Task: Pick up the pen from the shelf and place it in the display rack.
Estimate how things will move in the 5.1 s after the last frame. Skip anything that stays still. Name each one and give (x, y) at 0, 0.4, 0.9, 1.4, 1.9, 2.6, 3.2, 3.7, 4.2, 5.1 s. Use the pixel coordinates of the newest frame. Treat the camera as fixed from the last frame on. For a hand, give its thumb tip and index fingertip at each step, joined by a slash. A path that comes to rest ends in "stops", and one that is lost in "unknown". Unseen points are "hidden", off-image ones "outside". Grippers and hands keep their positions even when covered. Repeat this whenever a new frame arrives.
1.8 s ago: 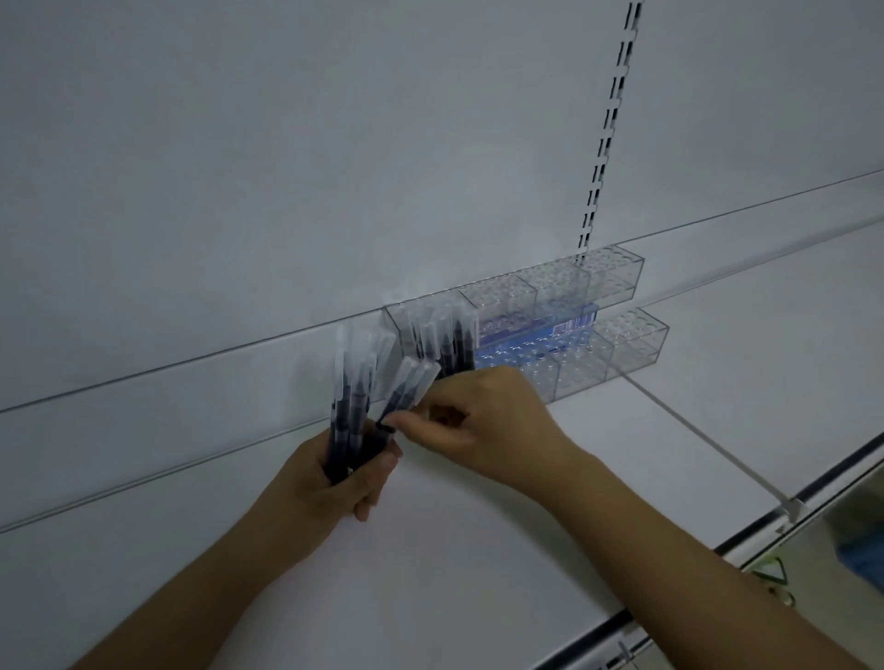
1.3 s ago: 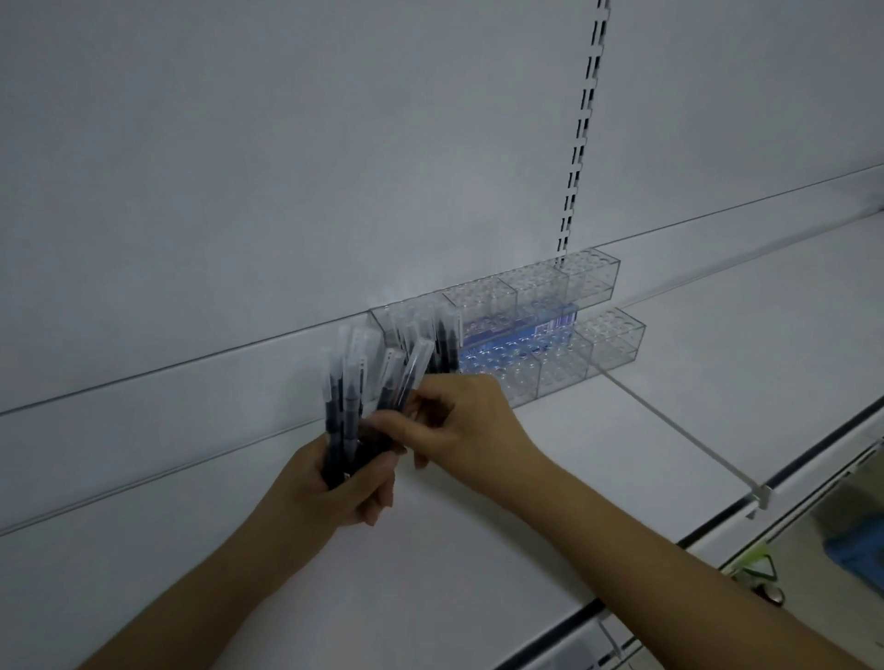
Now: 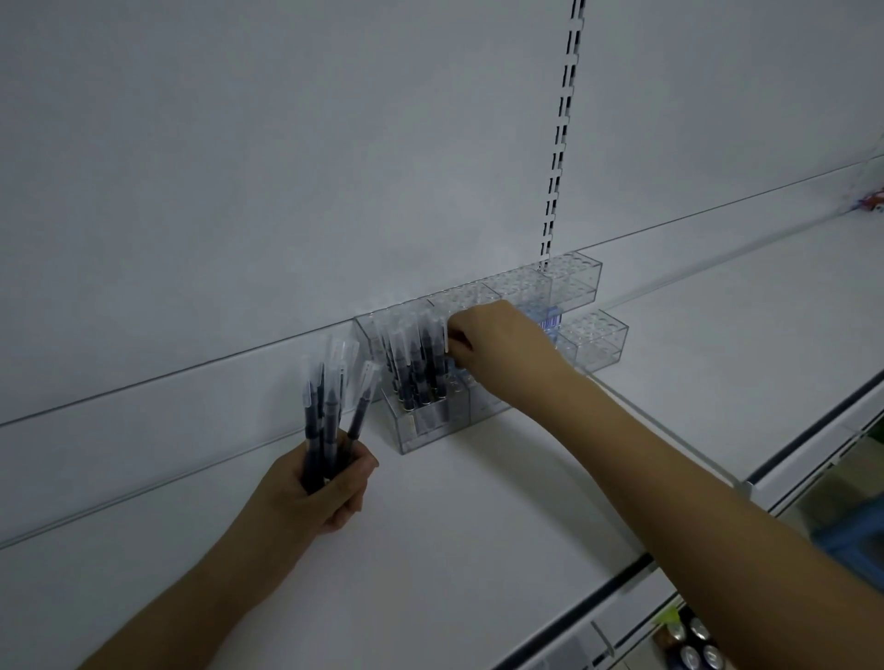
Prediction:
black pen with clear cap: (359, 412) (359, 411) (375, 421) (483, 306) (452, 353) (454, 358) hidden hidden hidden hidden
black pen with clear cap: hidden hidden hidden hidden hidden hidden (410, 396) (476, 326) (454, 364) hidden
left hand: (369, 469)/(373, 471) (367, 466)/(368, 468) (378, 469)/(383, 473) (386, 472)/(368, 478) (381, 470)/(365, 477) (381, 469)/(366, 478) (364, 436)/(364, 467) (359, 441)/(368, 463) (358, 446)/(375, 455) (363, 439)/(389, 446)
right hand: (454, 332)/(470, 351) (457, 365)/(477, 352) (370, 420)/(387, 431) (483, 295)/(489, 312) (451, 336)/(459, 343) (453, 352)/(466, 356) (423, 373)/(427, 395) (478, 301)/(491, 322) (446, 354)/(468, 362) (521, 305)/(531, 308)

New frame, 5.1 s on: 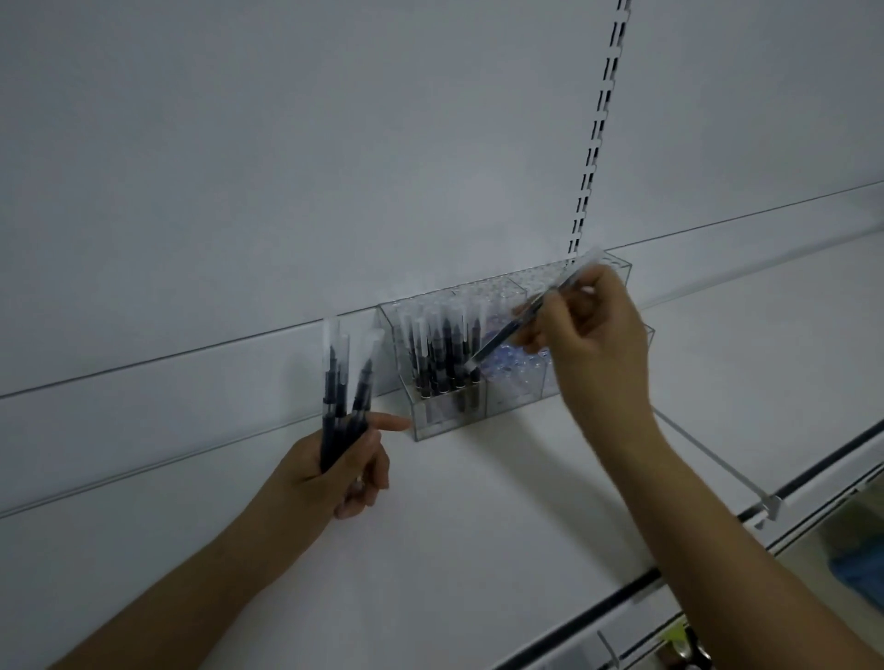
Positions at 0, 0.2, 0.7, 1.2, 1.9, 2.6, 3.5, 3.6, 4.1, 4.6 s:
small bunch of black pens: (343, 403) (339, 400) (338, 402) (340, 401) (350, 416) (350, 405) (358, 408) (364, 413) (367, 397) (411, 393)
black pen with clear cap: (530, 312) (532, 289) (483, 329) (484, 351) hidden hidden hidden hidden hidden hidden
black pen with clear cap: hidden hidden hidden hidden (387, 396) (510, 307) hidden hidden hidden hidden
black pen with clear cap: hidden hidden hidden hidden hidden (375, 386) (391, 392) (397, 399) (536, 329) (492, 355)
left hand: (382, 425)/(407, 434) (369, 419)/(401, 425) (371, 424)/(401, 430) (370, 423)/(401, 432) (388, 436)/(380, 505) (376, 429)/(409, 451) (379, 427)/(414, 459) (388, 432)/(418, 469) (389, 429)/(420, 452) (428, 418)/(454, 451)
right hand: (548, 300)/(559, 303) (550, 274)/(552, 266) (490, 305)/(501, 328) (498, 326)/(508, 354) (398, 402)/(407, 401) (522, 292)/(528, 289) (411, 400)/(419, 396) (399, 408)/(405, 405) (566, 304)/(563, 313) (493, 338)/(498, 344)

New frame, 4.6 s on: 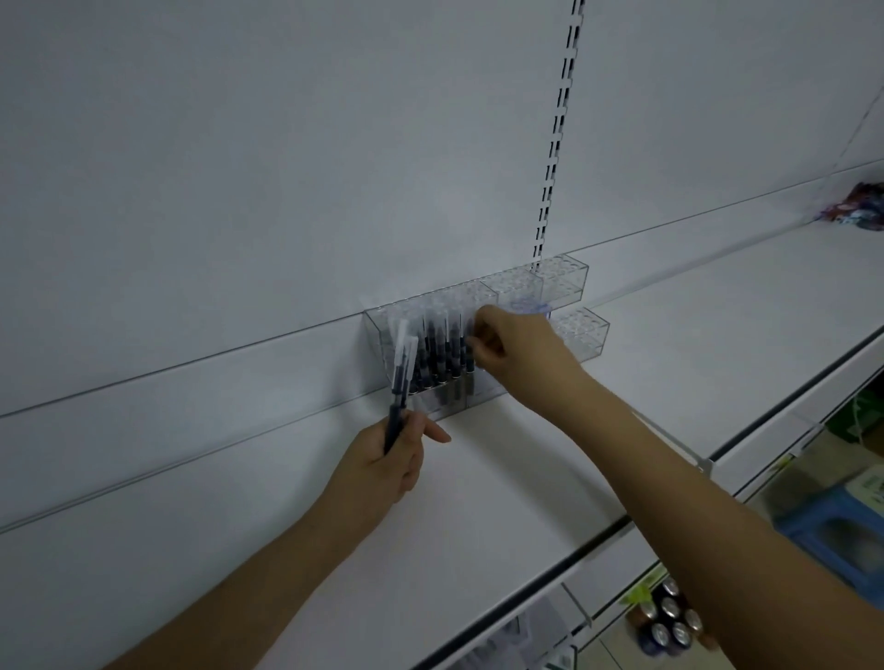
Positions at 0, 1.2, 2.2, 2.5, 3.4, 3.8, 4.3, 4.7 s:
black pen with clear cap: hidden (444, 387) (435, 388) (450, 397) (478, 326) (477, 347) hidden hidden
left hand: (417, 411)/(442, 438) (418, 417)/(441, 453) (414, 415)/(437, 450) (430, 428)/(450, 460) (458, 485)/(475, 444) (460, 485)/(477, 442) (459, 481)/(471, 446) (243, 541)/(242, 481)
right hand: (471, 337)/(476, 342) (528, 335)/(519, 348) (488, 324)/(500, 349) (447, 395)/(453, 417) (475, 306)/(491, 321) (475, 326)/(487, 333) (477, 292)/(458, 292) (36, 242)/(13, 191)

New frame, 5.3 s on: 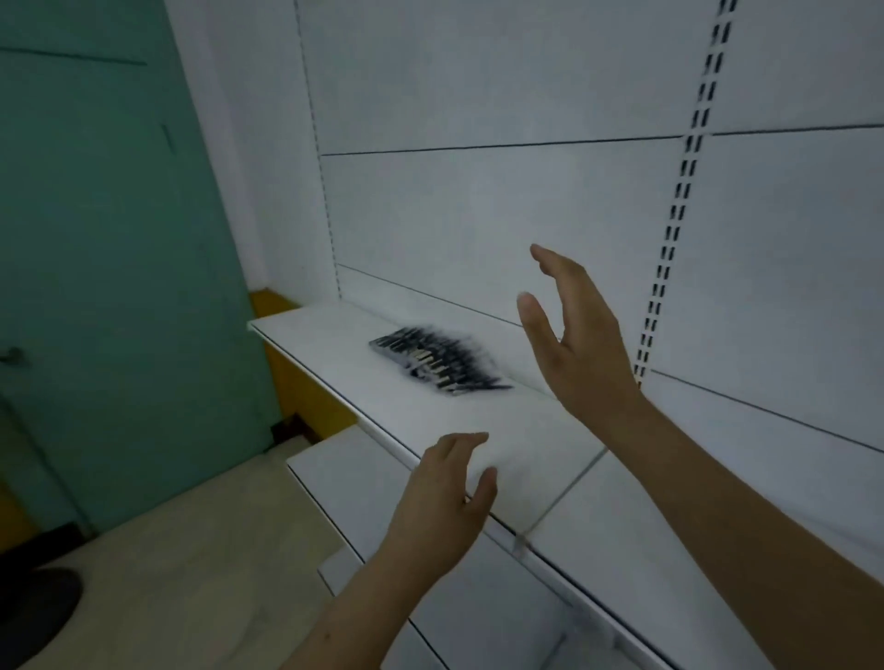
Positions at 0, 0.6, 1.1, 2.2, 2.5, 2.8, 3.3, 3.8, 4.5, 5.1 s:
large bunch of black pens: (396, 341) (396, 341) (397, 337) (394, 330) (387, 323) (428, 330) (666, 500) outside hidden hidden
left hand: (497, 465)/(492, 427) (375, 359)/(370, 344) (402, 342)/(378, 314) (385, 341)/(380, 337) (379, 332)/(379, 326) (416, 338)/(416, 335) (634, 537)/(652, 523) outside unknown
right hand: (526, 290)/(536, 248) (403, 299)/(412, 276) (409, 328)/(413, 311) (408, 325)/(421, 309) (409, 308)/(426, 293) (454, 293)/(474, 277) (846, 452)/outside unknown

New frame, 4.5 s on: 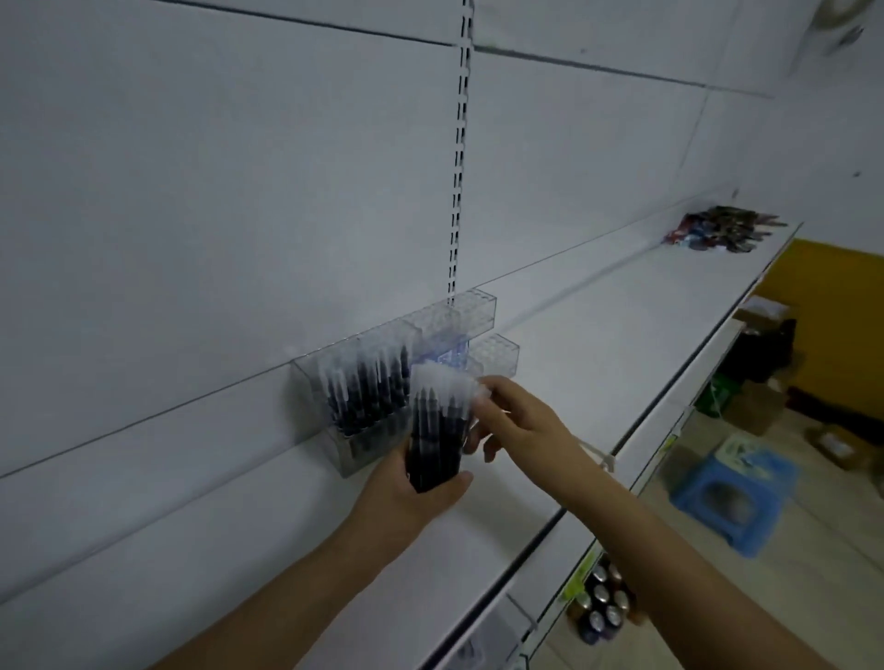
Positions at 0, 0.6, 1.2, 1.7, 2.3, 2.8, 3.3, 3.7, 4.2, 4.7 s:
large bunch of black pens: (439, 428) (422, 419) (383, 429) (386, 429) (390, 427) (411, 409) (411, 404) (413, 404) (405, 409) (400, 410)
black pen with clear cap: hidden (456, 404) (432, 352) (422, 377) hidden hidden hidden hidden hidden hidden
black pen with clear cap: hidden hidden hidden hidden (455, 345) (430, 335) (418, 356) (416, 365) hidden hidden
black pen with clear cap: hidden hidden hidden hidden hidden hidden hidden hidden (436, 394) (452, 325)
left hand: (470, 470)/(457, 448) (446, 470)/(437, 455) (419, 464)/(412, 472) (417, 464)/(416, 467) (420, 461)/(418, 449) (443, 440)/(437, 445) (446, 431)/(435, 437) (449, 432)/(438, 439) (437, 428)/(434, 429) (432, 433)/(426, 433)
right hand: (466, 393)/(462, 396) (452, 385)/(452, 410) (426, 339)/(429, 345) (418, 364)/(447, 380) (459, 310)/(448, 332) (431, 316)/(429, 326) (412, 337)/(425, 345) (422, 340)/(433, 356) (437, 382)/(436, 394) (460, 297)/(447, 313)

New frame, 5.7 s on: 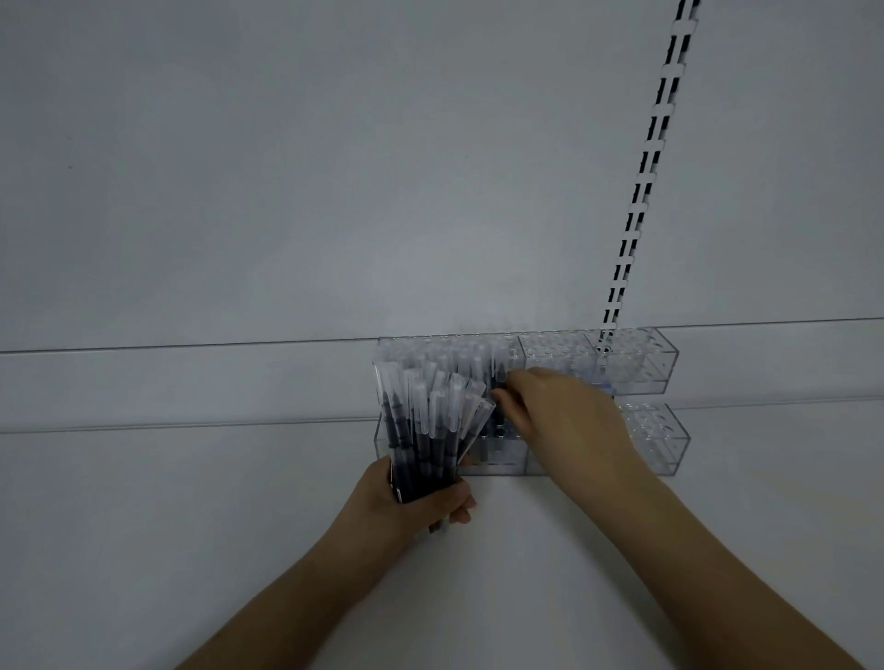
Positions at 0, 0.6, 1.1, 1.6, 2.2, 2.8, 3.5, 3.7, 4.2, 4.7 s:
black pen with clear cap: hidden (510, 396) (527, 380) (499, 410) hidden hidden hidden hidden hidden hidden
black pen with clear cap: hidden hidden hidden hidden (571, 355) (519, 383) (521, 388) (521, 385) hidden hidden
left hand: (463, 488)/(469, 484) (463, 486)/(467, 491) (460, 485)/(461, 496) (459, 479)/(461, 489) (458, 478)/(465, 479) (463, 479)/(464, 485) (460, 479)/(466, 477) (462, 480)/(464, 480) (461, 471)/(474, 488) (457, 466)/(469, 489)
right hand: (490, 391)/(516, 406) (538, 349)/(520, 375) (532, 345)/(529, 367) (525, 376)/(536, 420) (580, 325)/(573, 342) (514, 372)/(540, 386) (512, 387)/(530, 384) (519, 385)/(532, 392) (470, 429)/(486, 449) (482, 398)/(486, 413)

